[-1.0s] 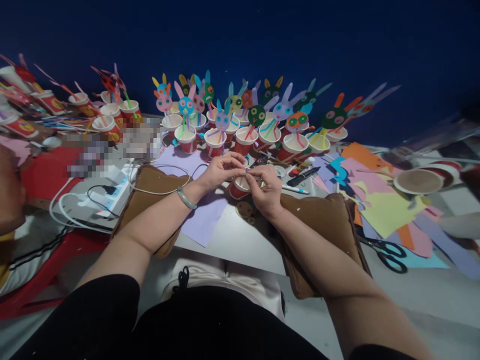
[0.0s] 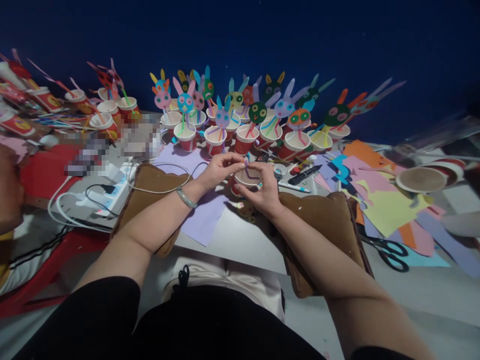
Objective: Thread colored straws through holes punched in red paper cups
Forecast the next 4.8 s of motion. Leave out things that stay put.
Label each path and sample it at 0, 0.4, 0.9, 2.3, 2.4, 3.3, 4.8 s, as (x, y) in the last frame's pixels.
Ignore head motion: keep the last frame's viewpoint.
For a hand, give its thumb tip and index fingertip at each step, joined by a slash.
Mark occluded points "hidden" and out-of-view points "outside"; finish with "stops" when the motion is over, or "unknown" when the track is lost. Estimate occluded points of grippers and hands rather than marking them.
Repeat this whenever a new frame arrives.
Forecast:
red paper cup: (245, 182) (244, 180) (238, 176) (239, 166) (239, 166) (240, 166) (240, 175)
purple straw: (247, 171) (246, 170) (240, 171) (243, 158) (243, 158) (246, 159) (246, 166)
orange straw: hidden hidden (234, 162) (232, 151) (233, 151) (233, 154) (236, 158)
left hand: (248, 165)/(245, 165) (248, 167)/(242, 164) (242, 156)/(235, 159) (247, 177)/(240, 142) (247, 176)/(239, 141) (249, 181)/(240, 149) (242, 160)/(243, 157)
right hand: (236, 184)/(244, 167) (236, 184)/(252, 162) (251, 173)/(249, 168) (260, 167)/(258, 168) (260, 168)/(259, 168) (257, 167)/(257, 170) (247, 176)/(254, 166)

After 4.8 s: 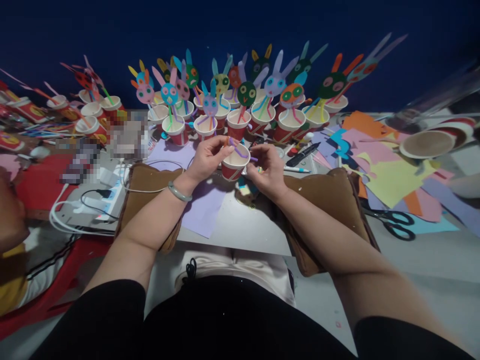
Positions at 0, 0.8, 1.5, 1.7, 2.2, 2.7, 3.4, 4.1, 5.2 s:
red paper cup: (234, 163) (238, 167) (231, 161) (231, 162) (227, 160) (229, 165) (232, 153) (240, 152) (248, 165)
purple straw: (240, 153) (239, 159) (233, 151) (234, 153) (231, 151) (236, 154) (240, 145) (253, 132) (255, 142)
orange straw: (228, 146) (233, 156) (225, 145) hidden hidden hidden (227, 139) (241, 131) (247, 142)
left hand: (234, 147)/(236, 144) (241, 161)/(235, 158) (236, 148)/(228, 146) (238, 151)/(227, 150) (235, 147)/(228, 145) (233, 143)/(234, 140) (241, 162)/(234, 132) (230, 144)/(229, 131) (240, 160)/(236, 161)
right hand: (242, 163)/(248, 152) (232, 175)/(234, 159) (240, 161)/(238, 157) (244, 157)/(241, 158) (245, 154)/(247, 156) (238, 159)/(246, 162) (245, 153)/(251, 158) (252, 147)/(251, 143) (247, 159)/(260, 163)

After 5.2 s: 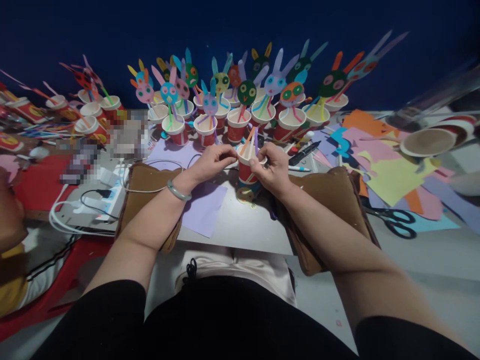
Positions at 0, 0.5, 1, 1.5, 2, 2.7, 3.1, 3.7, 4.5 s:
red paper cup: (248, 164) (247, 160) (252, 161) (248, 157) (251, 164) (253, 169) (247, 172) (243, 186) (243, 164)
purple straw: (256, 141) (264, 137) (258, 135) (252, 126) (255, 131) (264, 134) (266, 138) (262, 152) (265, 134)
orange straw: (247, 141) (254, 135) (248, 133) (244, 129) (249, 132) (257, 134) (259, 137) (255, 150) (260, 132)
left hand: (241, 159)/(236, 160) (240, 156)/(244, 144) (239, 159)/(241, 153) (234, 147)/(233, 148) (234, 149)/(232, 152) (239, 152)/(234, 160) (240, 151)/(240, 168) (237, 163)/(231, 172) (237, 141)/(235, 153)
right hand: (248, 158)/(261, 162) (252, 160)/(264, 162) (252, 152)/(264, 145) (264, 152)/(262, 141) (270, 147)/(263, 151) (269, 152)/(266, 154) (267, 157)/(258, 155) (262, 171)/(261, 168) (259, 153)/(261, 153)

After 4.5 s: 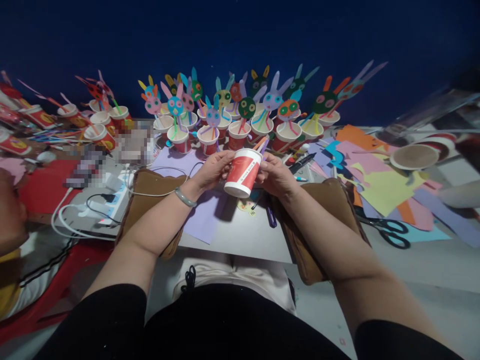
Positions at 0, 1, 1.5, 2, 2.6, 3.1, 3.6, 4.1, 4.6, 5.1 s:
red paper cup: (243, 173) (238, 172) (237, 171) (236, 173) (238, 170) (234, 171) (232, 172) stops
purple straw: (263, 146) (260, 150) (253, 148) (250, 152) (247, 158) (249, 156) (245, 167) (240, 169) stops
orange straw: (259, 144) (255, 147) (249, 147) (244, 152) (238, 158) (238, 156) (234, 171) (232, 168) (234, 166) (232, 170)
left hand: (238, 152)/(236, 162) (238, 157)/(230, 158) (232, 156)/(224, 157) (225, 157)/(224, 152) (225, 162)/(226, 153) (223, 154)/(228, 155) (239, 177)/(243, 157) (238, 171)/(240, 165) (240, 173)/(240, 168) (237, 171)/(238, 170)
right hand: (259, 163)/(260, 163) (254, 165)/(258, 163) (252, 161)/(252, 158) (248, 161)/(247, 160) (248, 161)/(246, 158) (246, 165)/(246, 164) (245, 170)/(241, 166) (240, 172)/(240, 167) (237, 172)/(244, 166) (237, 172)/(246, 168)

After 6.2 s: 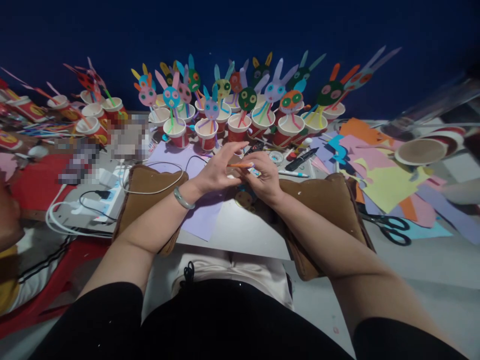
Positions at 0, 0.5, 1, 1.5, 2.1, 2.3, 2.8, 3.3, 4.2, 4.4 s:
red paper cup: (235, 167) (236, 167) (239, 171) (240, 174) (238, 175) (238, 175) (240, 174) (239, 175) (245, 171) (247, 172)
purple straw: (250, 168) (251, 162) (256, 156) (254, 159) (250, 170) (251, 171) (254, 171) (254, 172) (256, 158) (253, 159)
orange straw: (241, 165) (240, 159) (246, 157) (245, 161) (245, 168) (244, 170) (244, 169) (245, 169) (251, 154) (249, 155)
left hand: (249, 181)/(250, 144) (234, 180)/(235, 156) (232, 168)/(232, 162) (232, 189)/(243, 157) (239, 187)/(242, 170) (239, 188)/(243, 169) (239, 187)/(243, 167) (239, 187)/(241, 167) (245, 188)/(248, 165) (246, 189)/(248, 173)
right hand: (239, 168)/(236, 168) (243, 161)/(246, 165) (245, 158)/(249, 167) (245, 161)/(246, 167) (242, 170)/(242, 172) (244, 171)/(242, 172) (245, 170)/(243, 172) (243, 171)/(242, 172) (246, 162)/(248, 163) (244, 162)/(248, 163)

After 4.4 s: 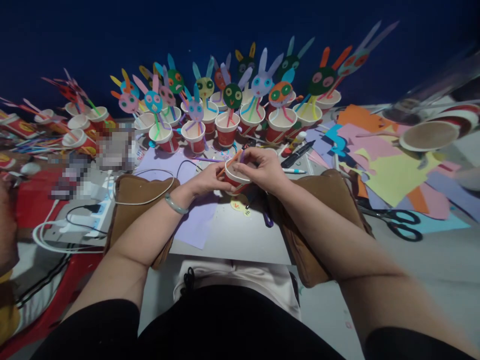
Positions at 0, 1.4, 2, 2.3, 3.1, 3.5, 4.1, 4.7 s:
red paper cup: (236, 174) (238, 174) (224, 159) (227, 162) (226, 167) stops
purple straw: (241, 160) (240, 164) (222, 145) (226, 151) (219, 159) (216, 163) (216, 160) (211, 163)
orange straw: (236, 157) (230, 155) (209, 137) (215, 144) (209, 158) (209, 163) stops
left hand: (237, 192)/(239, 174) (238, 191)/(246, 168) (224, 174)/(228, 153) (225, 181)/(233, 154) (224, 164)/(219, 156) (227, 171)/(220, 164) (229, 171)/(225, 159) (229, 174)/(224, 170)
right hand: (232, 165)/(237, 165) (234, 152)/(237, 155) (237, 161)/(238, 147) (225, 179)/(227, 141) (227, 181)/(223, 159) (225, 182)/(220, 159) stops

